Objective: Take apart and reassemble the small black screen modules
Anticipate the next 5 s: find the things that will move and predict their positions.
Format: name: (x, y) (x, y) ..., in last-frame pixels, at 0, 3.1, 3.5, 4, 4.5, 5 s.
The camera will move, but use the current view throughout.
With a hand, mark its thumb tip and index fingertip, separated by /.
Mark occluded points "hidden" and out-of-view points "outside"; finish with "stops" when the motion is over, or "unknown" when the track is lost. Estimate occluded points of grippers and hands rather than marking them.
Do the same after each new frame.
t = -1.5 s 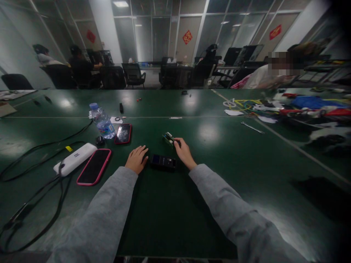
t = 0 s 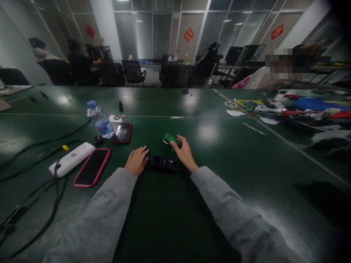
green circuit board with small screen: (171, 140) (293, 181) (194, 143) (174, 135) (171, 137) (165, 142)
black module casing: (327, 201) (303, 189) (195, 148) (175, 141) (171, 141) (167, 142)
left hand: (147, 158)/(149, 150) (147, 152)/(148, 147) (142, 124)/(145, 130) (150, 126)/(150, 133) (159, 133)/(159, 135) (163, 138)/(161, 135)
right hand: (173, 142)/(176, 137) (283, 186)/(291, 181) (191, 146)/(196, 141) (181, 133)/(179, 135) (173, 139)/(175, 135) (169, 147)/(167, 138)

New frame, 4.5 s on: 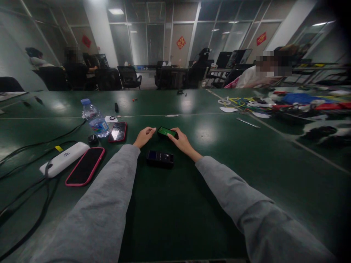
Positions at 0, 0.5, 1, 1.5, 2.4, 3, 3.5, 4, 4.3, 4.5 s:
green circuit board with small screen: (167, 132) (162, 138) hidden hidden hidden hidden hidden hidden hidden hidden
left hand: (155, 129)/(155, 132) (159, 134)/(157, 132) (158, 141)/(156, 131) (158, 142)/(155, 132) (152, 146)/(154, 137) stops
right hand: (169, 134)/(170, 131) (165, 143)/(163, 134) (167, 141)/(169, 131) (167, 141)/(168, 131) (169, 142)/(164, 134) (163, 145)/(163, 133) stops

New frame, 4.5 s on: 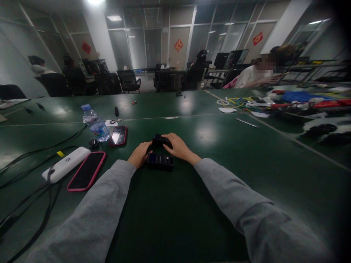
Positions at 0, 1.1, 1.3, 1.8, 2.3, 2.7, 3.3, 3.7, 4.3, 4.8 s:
black module casing: (162, 140) (171, 128) (173, 129) (173, 133) stops
right hand: (165, 145)/(162, 136) (174, 134)/(175, 125) (176, 134)/(176, 127) (176, 137)/(176, 130) (175, 134)/(175, 129) (171, 139)/(166, 135) (169, 141)/(165, 137) (168, 141)/(164, 138) (168, 143)/(165, 143) (168, 143)/(164, 143)

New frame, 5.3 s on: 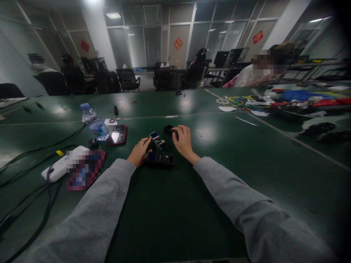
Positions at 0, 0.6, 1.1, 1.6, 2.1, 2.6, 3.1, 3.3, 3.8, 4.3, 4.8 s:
green circuit board with small screen: (157, 140) (157, 140) (157, 140) (157, 140) (157, 140) (157, 140) (157, 140) (157, 140) (156, 140) (145, 133) (147, 133)
left hand: (151, 150)/(152, 138) (151, 150)/(152, 138) (151, 150)/(152, 138) (151, 150)/(152, 138) (151, 150)/(152, 138) (151, 150)/(152, 138) (151, 150)/(152, 138) (151, 150)/(153, 138) (151, 150)/(152, 137) (150, 145)/(151, 135) (153, 140)/(151, 134)
right hand: (175, 134)/(173, 129) (175, 137)/(174, 130) (175, 137)/(174, 130) (175, 137)/(174, 131) (175, 136)/(174, 131) (175, 137)/(174, 131) (175, 134)/(175, 130) (172, 136)/(169, 132) (162, 143)/(159, 142) (171, 136)/(166, 132) (173, 137)/(172, 131)

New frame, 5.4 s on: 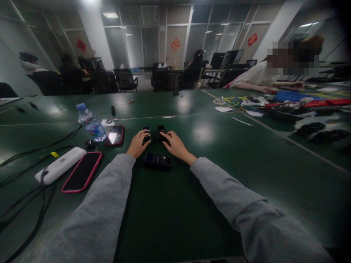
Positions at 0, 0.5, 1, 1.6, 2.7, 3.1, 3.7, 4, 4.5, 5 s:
black module casing: (157, 161) (157, 161) (156, 162) (182, 136) (187, 126) (185, 129) (186, 127) stops
left hand: (149, 141)/(150, 135) (149, 141)/(150, 135) (144, 137)/(146, 133) (144, 136)/(146, 133) (145, 138)/(148, 134) (145, 138)/(148, 134) (158, 144)/(162, 136) stops
right hand: (164, 142)/(161, 133) (165, 140)/(161, 130) (159, 169)/(154, 153) (183, 143)/(185, 131) (185, 132)/(191, 122) (184, 130)/(187, 123) (174, 137)/(173, 131) stops

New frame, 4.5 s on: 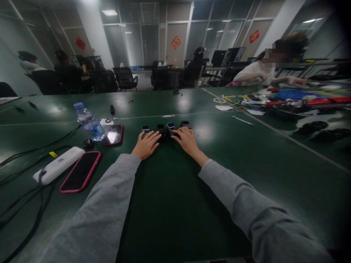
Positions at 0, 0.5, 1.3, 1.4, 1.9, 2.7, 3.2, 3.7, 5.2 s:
black module casing: (185, 126) (185, 126) (183, 129) (182, 129) (182, 127) (182, 129) (182, 129) (184, 129) (265, 143)
left hand: (158, 144)/(162, 135) (159, 145)/(163, 135) (134, 132)/(135, 130) (134, 132)/(136, 130) (143, 134)/(143, 133) (140, 133)/(141, 133) stops
right hand: (173, 135)/(173, 131) (173, 135)/(173, 131) (183, 132)/(185, 126) (183, 131)/(185, 125) (174, 136)/(173, 132) (185, 129)/(185, 125) (182, 134)/(184, 127) (189, 128)/(190, 128) (254, 143)/(263, 138)

